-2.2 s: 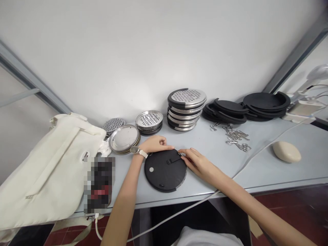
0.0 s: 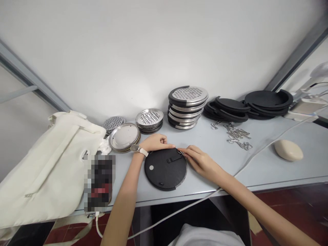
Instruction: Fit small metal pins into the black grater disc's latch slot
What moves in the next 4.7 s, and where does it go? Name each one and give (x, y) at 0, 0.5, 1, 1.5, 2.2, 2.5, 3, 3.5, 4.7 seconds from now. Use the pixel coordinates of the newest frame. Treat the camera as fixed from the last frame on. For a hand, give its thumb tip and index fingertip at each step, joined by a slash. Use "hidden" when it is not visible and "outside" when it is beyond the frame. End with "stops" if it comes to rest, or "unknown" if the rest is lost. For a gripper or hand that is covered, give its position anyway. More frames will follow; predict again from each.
right hand: (186, 156)/(176, 151) (186, 156)/(176, 151) (184, 158)/(175, 153) (186, 155)/(176, 151) (184, 154)/(176, 152) (184, 156)/(176, 152) (184, 155)/(177, 153) (184, 155)/(178, 153) (186, 154)/(182, 155)

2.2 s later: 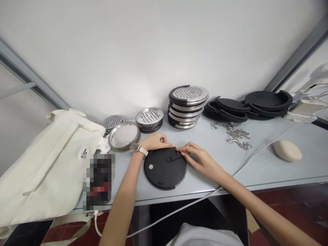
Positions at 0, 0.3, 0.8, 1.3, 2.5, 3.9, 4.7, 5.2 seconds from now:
right hand: (184, 153)/(176, 151) (184, 155)/(176, 152) (184, 154)/(177, 152) (184, 155)/(177, 153) (186, 153)/(182, 154) (184, 155)/(178, 153) stops

